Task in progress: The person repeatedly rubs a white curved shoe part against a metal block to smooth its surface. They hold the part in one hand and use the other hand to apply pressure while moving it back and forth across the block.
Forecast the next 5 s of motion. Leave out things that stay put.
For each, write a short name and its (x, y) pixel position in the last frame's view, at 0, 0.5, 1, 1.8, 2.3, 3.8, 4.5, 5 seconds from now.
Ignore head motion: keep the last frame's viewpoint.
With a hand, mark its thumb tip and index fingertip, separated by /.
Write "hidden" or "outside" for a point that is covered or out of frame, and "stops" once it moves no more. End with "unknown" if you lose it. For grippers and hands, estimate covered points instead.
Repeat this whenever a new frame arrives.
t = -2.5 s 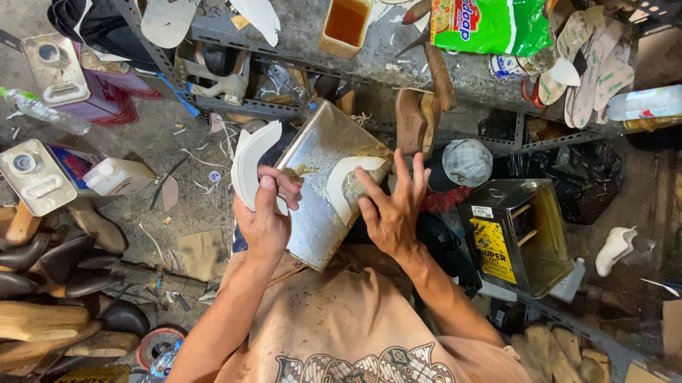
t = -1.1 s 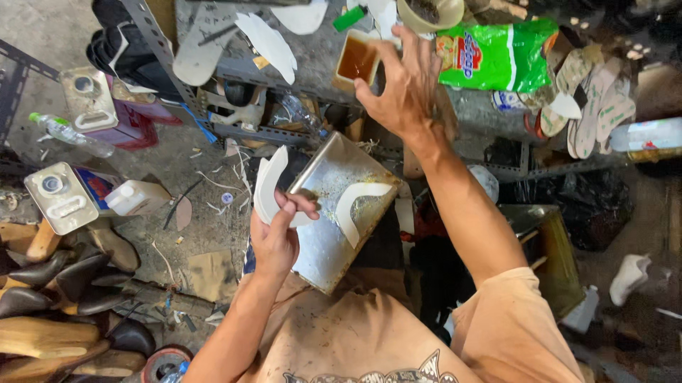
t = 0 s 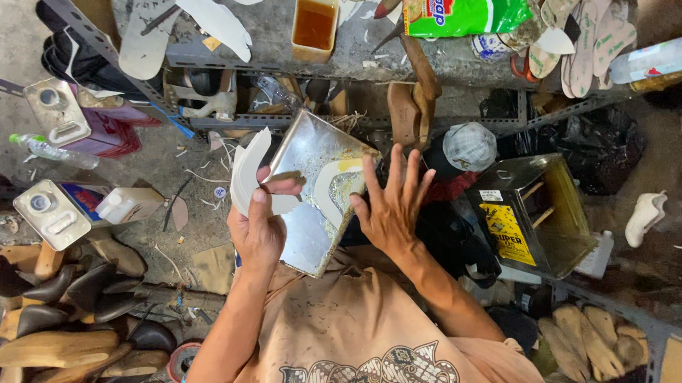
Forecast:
white curved shoe part: hidden hidden hidden hidden hidden (299, 175) (324, 179) (324, 179)
left hand: (255, 191)/(264, 165) (260, 191)/(262, 163) (262, 190)/(264, 165) (258, 189)/(260, 163) (259, 185)/(262, 160) (258, 190)/(278, 180) (267, 190)/(270, 180) (262, 190)/(275, 189)
right hand: (351, 198)/(365, 157) (328, 202)/(333, 161) (338, 205)/(319, 165) (348, 234)/(313, 211) (352, 243)/(318, 221) (339, 156)/(360, 100) (362, 149)/(393, 104) (311, 64)/(312, 6)

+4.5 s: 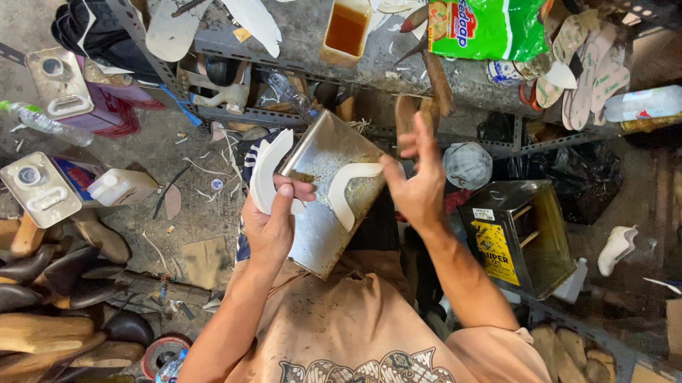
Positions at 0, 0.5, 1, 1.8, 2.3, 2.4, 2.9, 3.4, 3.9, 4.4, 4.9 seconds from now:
stack of white curved shoe parts: (264, 171) (270, 172) (270, 169) (318, 172) (317, 173) (304, 170) (278, 170) (276, 165) (276, 168) (275, 166) (281, 167)
left hand: (290, 186)/(293, 177) (286, 185)/(298, 186) (288, 185)/(293, 170) (322, 190)/(328, 188) (322, 191)/(329, 188) (312, 188)/(328, 186) (295, 188)/(303, 181) (294, 184)/(303, 177) (292, 185)/(304, 184) (294, 185)/(302, 176) (299, 182)/(309, 173)
right hand: (385, 156)/(421, 115) (337, 69)/(346, 13) (360, 83)/(368, 74) (371, 192)/(377, 157) (357, 200)/(374, 160) (346, 209)/(355, 166) (351, 212)/(336, 168) (379, 234)/(358, 201) (336, 55)/(348, 17) (366, 204)/(361, 176) (368, 228)/(351, 193)

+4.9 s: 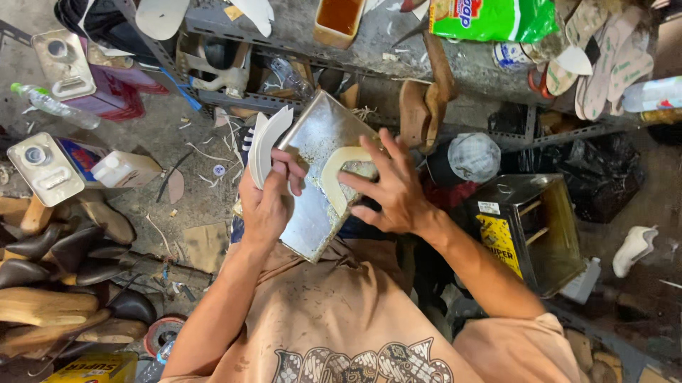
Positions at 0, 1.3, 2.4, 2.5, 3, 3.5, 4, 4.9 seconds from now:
stack of white curved shoe parts: (263, 146) (258, 148) (242, 148) (241, 148) (242, 148) (243, 148) (252, 142) (261, 150)
white curved shoe part: hidden hidden hidden (354, 138) (332, 162) stops
left hand: (280, 163)/(292, 154) (276, 165)/(286, 159) (262, 166)/(272, 157) (261, 166)/(271, 157) (263, 166)/(271, 158) (265, 166)/(273, 158) (258, 164)/(278, 142) (265, 166)/(285, 154)
right hand: (352, 212)/(337, 177) (354, 219)/(334, 180) (358, 170)/(366, 172) (389, 147)/(399, 153) (376, 152)/(381, 153) (369, 155)/(386, 130) (340, 60)/(355, 7) (385, 146)/(387, 119)

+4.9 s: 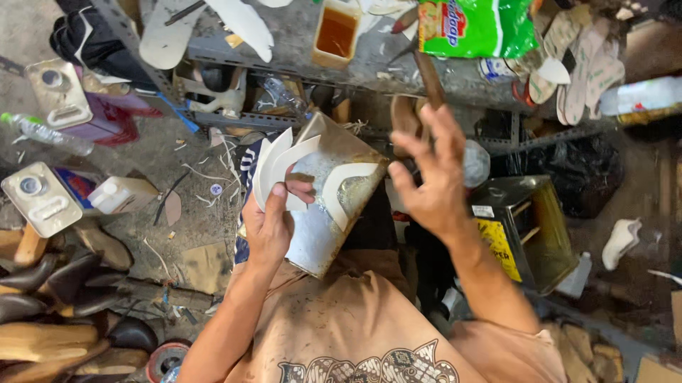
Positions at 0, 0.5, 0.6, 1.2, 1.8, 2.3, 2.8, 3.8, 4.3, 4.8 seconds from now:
stack of white curved shoe parts: (272, 170) (277, 167) (279, 165) (276, 168) (271, 168) (271, 167) (270, 166) (258, 167) (271, 170) (302, 172)
left hand: (277, 186)/(294, 173) (282, 184)/(296, 169) (283, 185)/(296, 169) (284, 185)/(299, 171) (277, 185)/(293, 170) (279, 183)/(292, 164) (281, 182)/(294, 165) (271, 185)/(285, 164) (287, 186)/(296, 181) (303, 191)/(319, 187)
right hand: (393, 163)/(393, 137) (364, 202)/(380, 164) (362, 201)/(380, 163) (343, 225)/(333, 184) (363, 241)/(332, 210) (367, 248)/(333, 221) (375, 262)/(348, 230) (371, 165)/(401, 117) (358, 100)/(371, 60) (341, 44)/(354, 16)

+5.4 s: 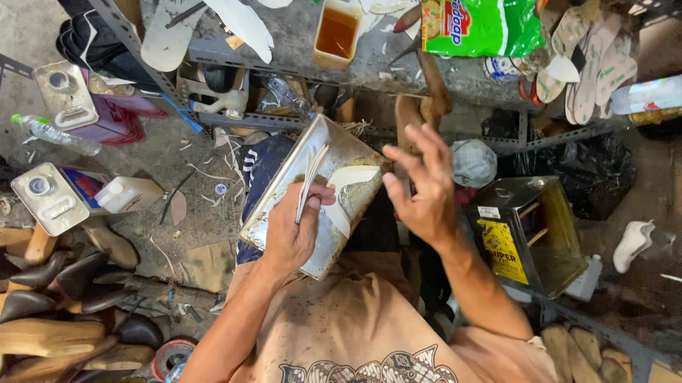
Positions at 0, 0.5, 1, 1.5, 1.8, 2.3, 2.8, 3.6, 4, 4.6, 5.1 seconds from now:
stack of white curved shoe parts: (308, 179) (338, 190) (332, 185) (298, 172) (275, 173) (269, 169) (267, 168) (272, 168) (268, 171) (262, 171) (252, 171)
white curved shoe part: hidden hidden hidden hidden hidden hidden hidden hidden hidden (352, 190) (332, 183)
left hand: (313, 197)/(326, 190) (344, 203)/(343, 178) (336, 200)/(330, 163) (306, 193)/(303, 157) (288, 191)/(305, 184) (281, 186)/(298, 180) (282, 185)/(297, 179) (285, 187)/(301, 179) (282, 188)/(298, 182) (278, 187)/(293, 181) (270, 188)/(285, 181)
right hand: (388, 173)/(385, 150) (378, 191)/(379, 166) (365, 187)/(363, 163) (346, 216)/(355, 170) (359, 204)/(358, 158) (379, 250)/(352, 214) (375, 253)/(342, 229) (355, 225)/(362, 176) (353, 239)/(331, 208) (370, 200)/(387, 199) (378, 170)/(382, 170)

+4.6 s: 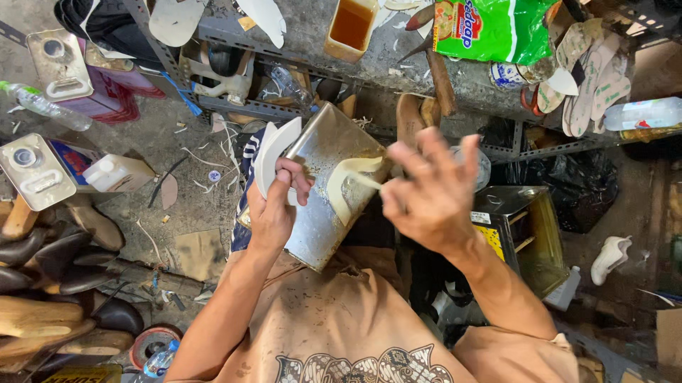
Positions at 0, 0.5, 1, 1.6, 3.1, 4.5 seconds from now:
stack of white curved shoe parts: (270, 154) (259, 153) (265, 153) (276, 149) (279, 150) (282, 148)
white curved shoe part: (362, 179) (338, 173) stops
left hand: (285, 172)/(300, 168) (277, 172)/(292, 166) (281, 171)/(295, 165) (281, 168)/(297, 144) (288, 169)/(302, 165) (286, 167)/(301, 146)
right hand: (379, 190)/(394, 191) (383, 164)/(387, 164) (377, 163)/(385, 165) (360, 82)/(374, 34) (369, 196)/(381, 159) (348, 74)/(361, 26)

